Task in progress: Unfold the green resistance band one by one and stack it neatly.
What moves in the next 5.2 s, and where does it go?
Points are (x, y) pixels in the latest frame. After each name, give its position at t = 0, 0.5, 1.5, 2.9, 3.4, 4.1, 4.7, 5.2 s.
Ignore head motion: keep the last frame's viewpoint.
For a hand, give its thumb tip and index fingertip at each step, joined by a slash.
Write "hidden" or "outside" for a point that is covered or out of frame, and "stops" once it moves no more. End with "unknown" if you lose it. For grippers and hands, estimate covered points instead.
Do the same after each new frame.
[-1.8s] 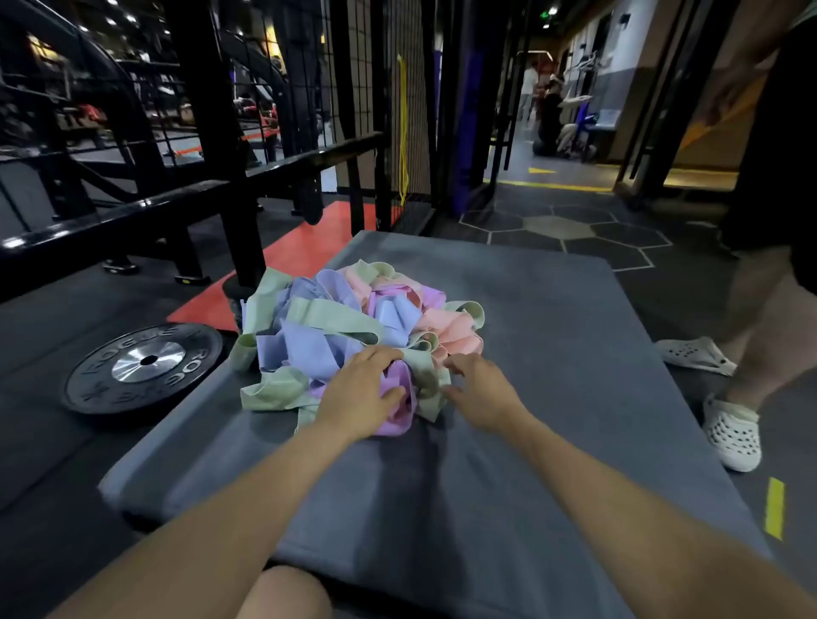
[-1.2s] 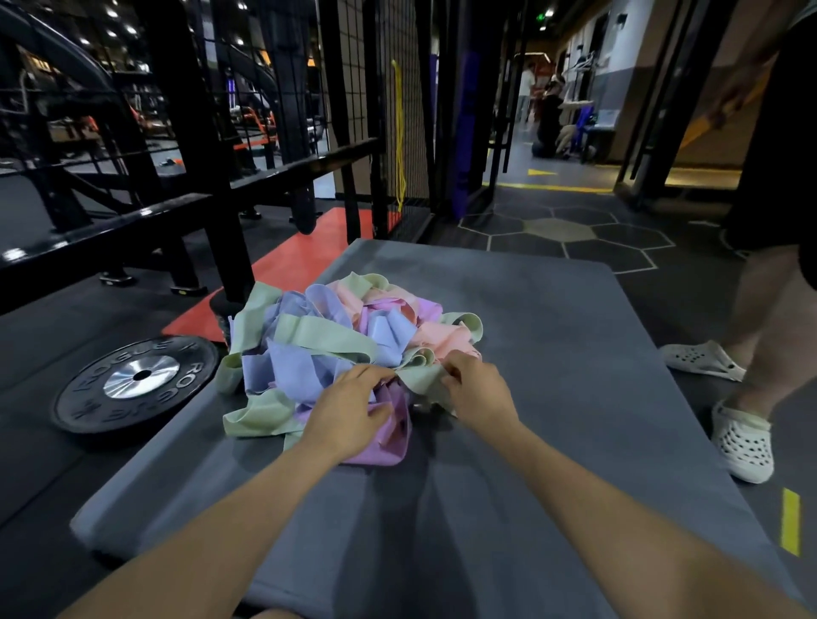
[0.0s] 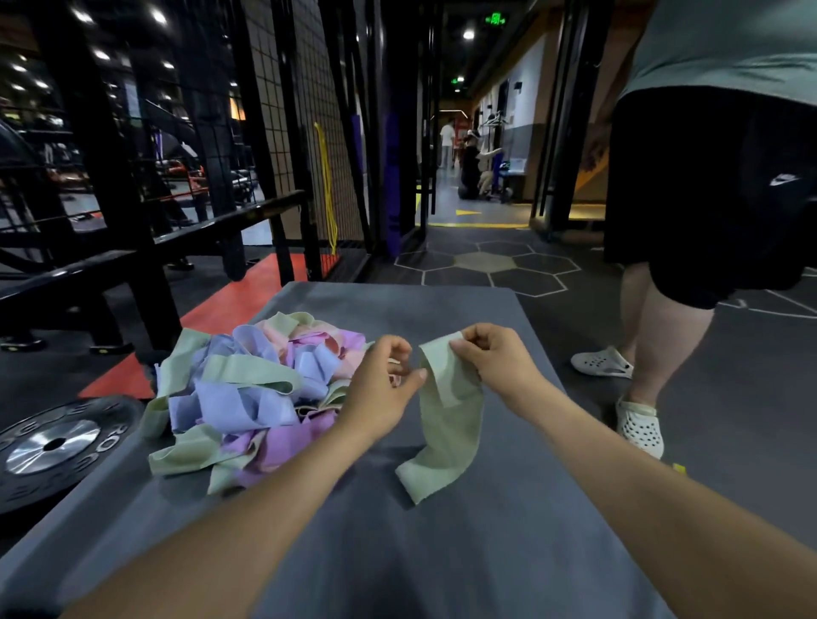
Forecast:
green resistance band: (448, 419) (447, 429) (454, 407) (478, 378) (497, 384) (482, 379) (501, 413) (501, 413)
green resistance band: hidden (339, 394) (339, 394) (339, 394) (339, 394) (339, 394) (339, 394) (335, 374)
left hand: (424, 370)/(412, 353) (442, 404)/(435, 381) (454, 343)/(451, 332) (406, 382)/(407, 368) (424, 391)/(431, 383) (421, 390)/(425, 380) (317, 385)/(324, 371) (311, 384)/(314, 374)
right hand: (450, 341)/(455, 349) (462, 352)/(468, 351) (460, 373)/(451, 366) (518, 377)/(529, 382) (560, 394)/(562, 389) (535, 383)/(536, 377) (358, 384)/(360, 376) (356, 362)/(349, 366)

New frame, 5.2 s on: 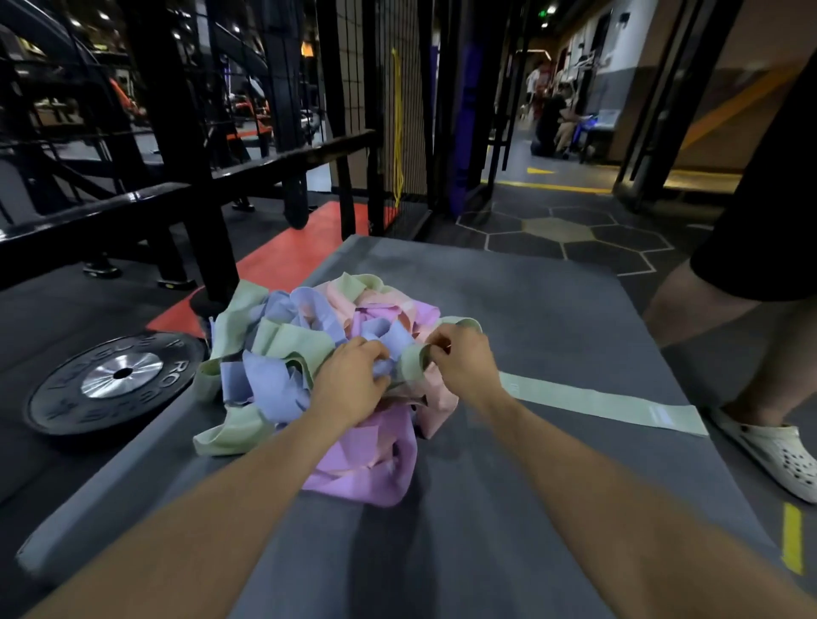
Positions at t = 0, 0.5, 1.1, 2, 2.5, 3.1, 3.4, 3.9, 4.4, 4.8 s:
green resistance band: (412, 361) (401, 320) (450, 315) (514, 383) (596, 508) outside outside outside outside outside
left hand: (383, 371)/(386, 357) (390, 299)/(383, 305) (412, 184)/(398, 183) (508, 308)/(474, 261) (556, 448)/(567, 447) outside (510, 587)/(513, 539) (480, 593)/(460, 539) (526, 563)/(513, 520) (455, 488)/(451, 497)
right hand: (439, 350)/(429, 354) (445, 281)/(432, 283) (461, 214)/(449, 203) (531, 273)/(528, 280) (701, 412)/(694, 415) outside outside outside outside outside

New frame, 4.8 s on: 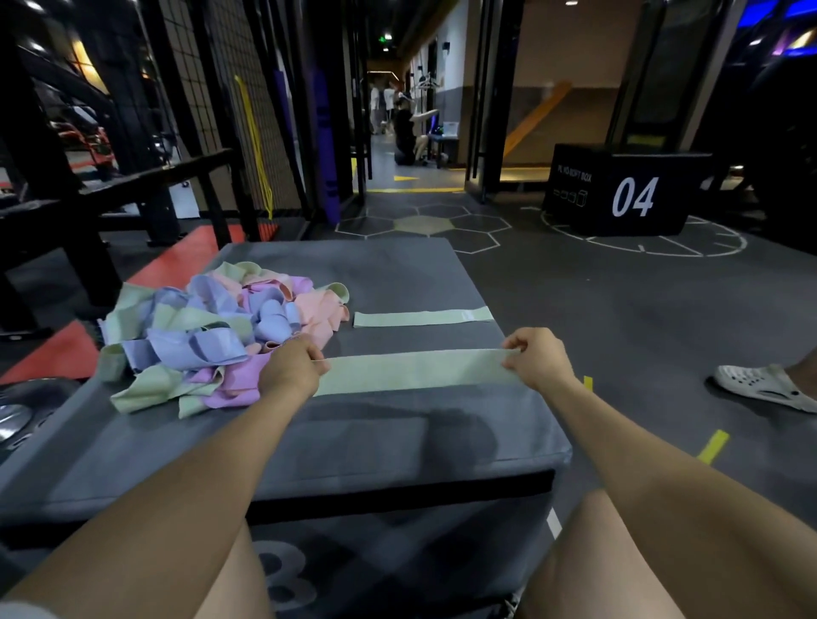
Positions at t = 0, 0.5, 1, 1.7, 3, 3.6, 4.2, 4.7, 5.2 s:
green resistance band: (415, 370) (414, 411) (413, 369) (423, 310) (416, 314) (423, 314) stops
green resistance band: (199, 322) (199, 322) (199, 322) (199, 322) (199, 322) (199, 322) (202, 324) (232, 266) (351, 273)
left hand: (322, 362)/(319, 364) (324, 408)/(317, 392) (320, 365)/(326, 356) (354, 306)/(357, 305) (357, 317)/(357, 312) (236, 320)/(244, 309) (184, 336)/(181, 324) (208, 292)/(193, 274) (326, 262)/(316, 250)
right hand: (511, 361)/(504, 354) (507, 403)/(506, 406) (503, 361)/(498, 356) (496, 308)/(489, 304) (480, 302)/(476, 296) (300, 320)/(299, 315) (229, 318)/(230, 326) (232, 230)/(245, 244) (331, 189)/(335, 198)

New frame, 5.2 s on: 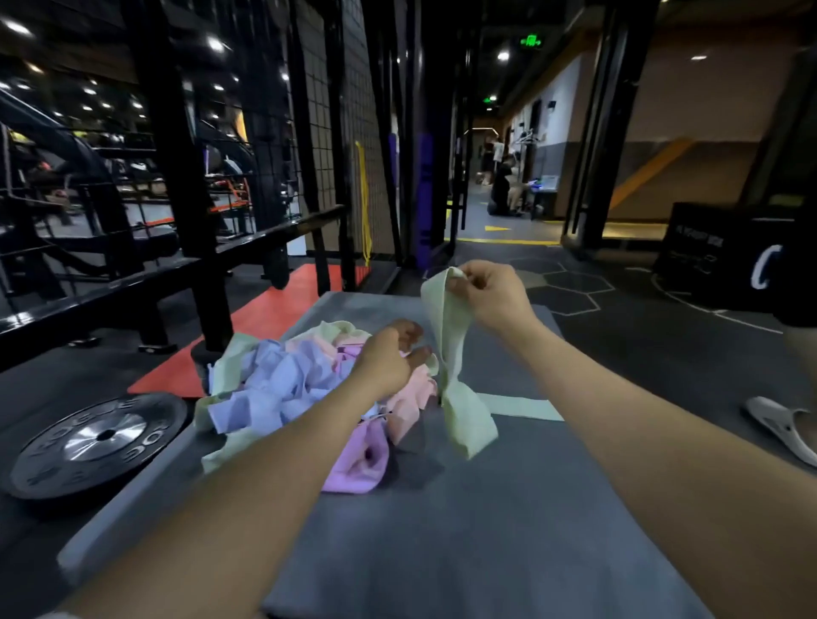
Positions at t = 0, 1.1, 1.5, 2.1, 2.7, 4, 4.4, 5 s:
green resistance band: (456, 370) (445, 437) (437, 434) (434, 466) (458, 495) (462, 480) (456, 480) (466, 418)
left hand: (428, 350)/(418, 333) (390, 385)/(389, 372) (364, 405)/(381, 380) (382, 441)/(387, 426) (410, 456)/(421, 448) (421, 453)/(428, 444) (411, 446)/(420, 435) (361, 403)/(360, 403)
right hand: (446, 277)/(450, 290) (507, 397)/(503, 396) (491, 403)/(500, 398) (491, 463)/(487, 463) (524, 477)/(526, 470) (508, 457)/(496, 443) (504, 453)/(495, 450) (575, 411)/(572, 415)

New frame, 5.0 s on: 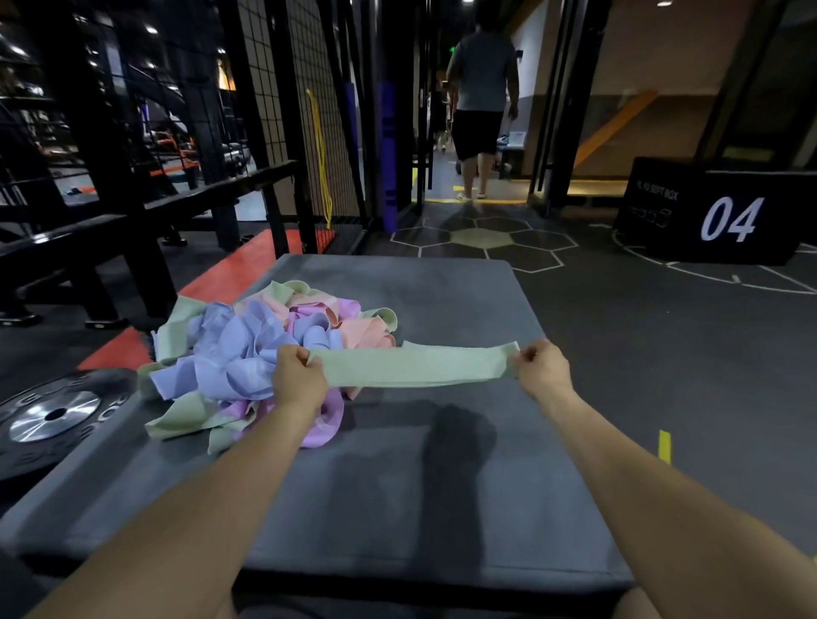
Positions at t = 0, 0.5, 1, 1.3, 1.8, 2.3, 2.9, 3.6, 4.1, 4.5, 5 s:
green resistance band: (415, 366) (432, 388) (468, 431) (470, 414) (476, 357) (474, 362) (473, 361) (503, 357) stops
green resistance band: (185, 416) (185, 416) (185, 416) (185, 416) (185, 416) hidden hidden hidden (214, 408) (220, 411) (207, 351)
left hand: (310, 358)/(309, 359) (341, 365)/(343, 354) (363, 389)/(357, 405) (382, 393)/(369, 373) (401, 339)/(406, 334) (397, 344)/(402, 338) (399, 345)/(403, 341) (302, 333)/(311, 321) (190, 407)/(191, 386) (188, 419)/(190, 404) (199, 297)/(191, 290)
right hand: (522, 354)/(520, 358) (529, 362)/(522, 356) (557, 415)/(579, 436) (566, 415)/(570, 405) (561, 354)/(563, 346) (556, 353)/(554, 348) (559, 352)/(553, 348) (378, 332)/(380, 326) (239, 387)/(240, 381) (262, 387)/(260, 386) (265, 336)/(260, 324)

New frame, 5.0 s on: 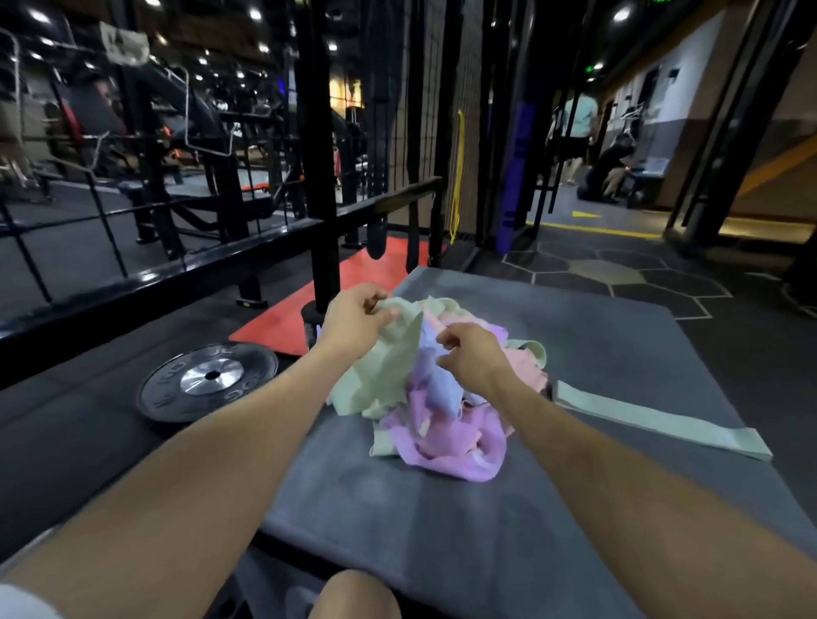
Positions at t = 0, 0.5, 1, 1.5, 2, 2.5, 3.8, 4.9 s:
green resistance band: (383, 360) (439, 337) (549, 342) (568, 362) (596, 384) (560, 368) (642, 420) (629, 419)
left hand: (395, 309)/(391, 302) (461, 225)/(456, 222) (536, 267)/(544, 273) (577, 311)/(585, 312) (623, 314)/(631, 305) (508, 315)/(509, 303) (560, 387)/(555, 379) (556, 396)/(557, 389)
right hand: (445, 357)/(438, 344) (477, 298)/(474, 300) (564, 267)/(573, 270) (611, 283)/(617, 287) (628, 303)/(635, 296) (612, 413)/(627, 414) (757, 428)/(764, 428) (621, 421)/(620, 398)

